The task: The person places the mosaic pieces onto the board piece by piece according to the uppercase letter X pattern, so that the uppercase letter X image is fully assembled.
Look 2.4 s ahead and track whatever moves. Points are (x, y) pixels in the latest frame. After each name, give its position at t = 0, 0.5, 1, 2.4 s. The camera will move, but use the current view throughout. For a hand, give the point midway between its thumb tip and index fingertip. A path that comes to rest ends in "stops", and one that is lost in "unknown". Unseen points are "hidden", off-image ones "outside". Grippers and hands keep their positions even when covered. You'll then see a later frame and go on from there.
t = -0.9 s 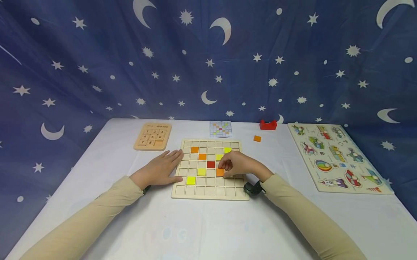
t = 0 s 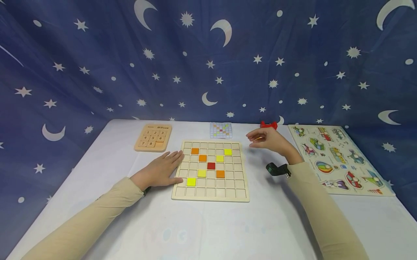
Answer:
orange square mosaic tile: (258, 140) (258, 140) (258, 139) (242, 150)
right hand: (247, 143) (258, 134) (258, 138) (242, 152)

